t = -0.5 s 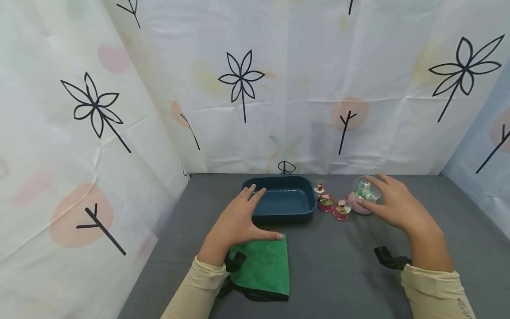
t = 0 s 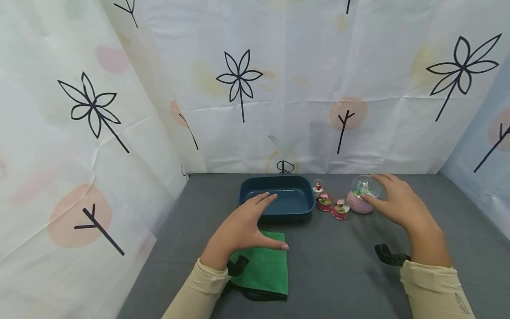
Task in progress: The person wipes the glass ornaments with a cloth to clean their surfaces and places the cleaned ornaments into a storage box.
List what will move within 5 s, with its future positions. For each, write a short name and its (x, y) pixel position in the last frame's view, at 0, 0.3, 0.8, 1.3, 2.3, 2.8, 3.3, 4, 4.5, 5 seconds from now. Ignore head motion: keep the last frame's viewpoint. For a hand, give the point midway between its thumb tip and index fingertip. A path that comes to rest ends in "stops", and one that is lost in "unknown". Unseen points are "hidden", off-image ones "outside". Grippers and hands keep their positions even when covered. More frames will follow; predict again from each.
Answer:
left hand: (281, 221) (288, 230) (283, 246) (275, 254) (272, 260) stops
right hand: (367, 186) (373, 184) (374, 185) (373, 184) (368, 187) (367, 194) (366, 201) (363, 203) stops

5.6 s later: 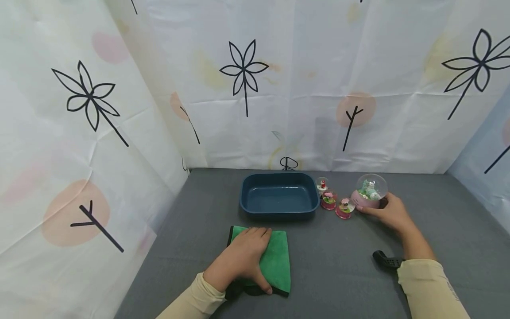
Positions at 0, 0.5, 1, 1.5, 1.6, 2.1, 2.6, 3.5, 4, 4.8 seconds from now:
green cloth with black trim: (261, 261) (261, 259) (261, 257) (261, 253) (261, 253) (263, 250) (269, 241) (268, 217) (276, 213) (276, 221)
large snow globe with pink base: (369, 193) (369, 193) (376, 188) (383, 179) (385, 176) (397, 167) (387, 167) (351, 183) (333, 200) (317, 213)
left hand: (272, 260) (272, 259) (272, 259) (272, 256) (272, 255) (274, 251) (277, 239) (272, 212) (278, 208) (289, 216)
right hand: (368, 201) (366, 201) (374, 195) (383, 184) (385, 181) (396, 172) (387, 174) (355, 190) (338, 207) (322, 216)

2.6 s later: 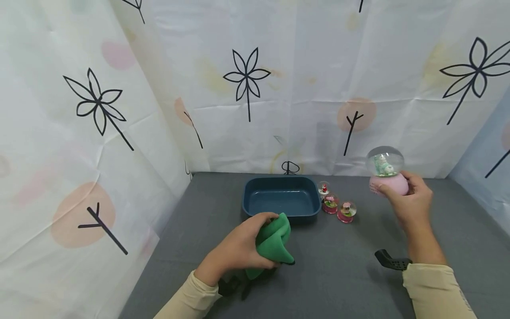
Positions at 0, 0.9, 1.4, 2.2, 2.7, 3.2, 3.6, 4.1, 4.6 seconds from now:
green cloth with black trim: (271, 244) (271, 219) (278, 215) (278, 223) (278, 228) (275, 227) (272, 226) (268, 224) (268, 225)
large snow globe with pink base: (387, 171) (351, 186) (334, 203) (318, 215) (310, 214) (302, 216) (299, 215) (294, 210) (293, 211)
left hand: (279, 241) (274, 215) (280, 210) (291, 218) (295, 218) (291, 214) (289, 211) (283, 207) (282, 209)
right hand: (388, 178) (356, 192) (340, 210) (324, 218) (321, 216) (313, 219) (313, 218) (318, 200) (312, 208)

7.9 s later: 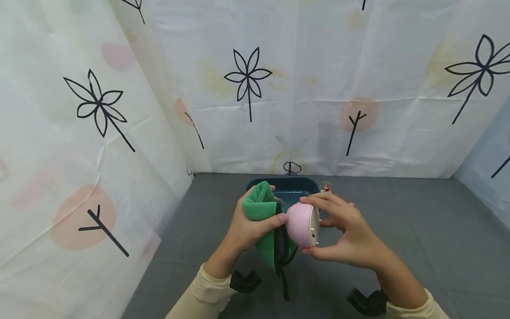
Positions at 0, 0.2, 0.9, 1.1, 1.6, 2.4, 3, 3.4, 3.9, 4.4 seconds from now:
green cloth with black trim: (268, 222) (269, 222) (273, 227) (272, 221) (277, 225) (280, 221) (272, 213) (275, 214) (274, 219) (275, 224)
large snow globe with pink base: (288, 222) (289, 221) (292, 219) (294, 214) (297, 209) (298, 208) (290, 203) (293, 206) (294, 211) (295, 215)
left hand: (280, 201) (275, 197) (269, 199) (273, 193) (266, 201) (286, 200) (276, 195) (279, 197) stops
right hand: (302, 229) (304, 228) (311, 224) (313, 220) (315, 212) (319, 208) (314, 201) (312, 205) (310, 213) (312, 219)

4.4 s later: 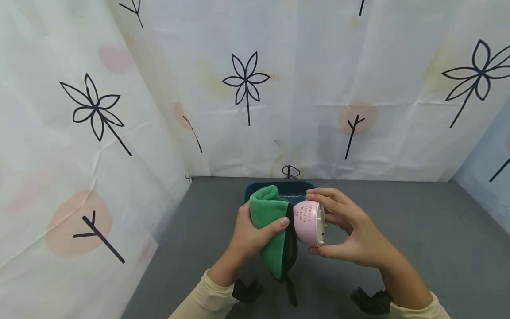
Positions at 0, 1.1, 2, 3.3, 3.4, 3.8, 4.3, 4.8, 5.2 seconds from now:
green cloth with black trim: (273, 229) (271, 224) (269, 229) (267, 224) (268, 225) (266, 226) stops
right hand: (312, 224) (306, 216) (305, 230) (304, 220) (303, 220) (301, 220) (299, 228) (304, 228) (302, 220)

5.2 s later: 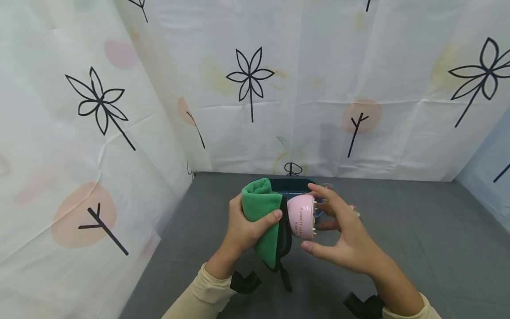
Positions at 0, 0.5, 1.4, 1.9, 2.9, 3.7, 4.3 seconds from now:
large snow globe with pink base: (287, 216) (292, 219) (290, 225) (290, 226) (295, 225) (325, 194) (334, 193)
right hand: (305, 217) (306, 213) (301, 234) (301, 233) (296, 234) (320, 202) (331, 193)

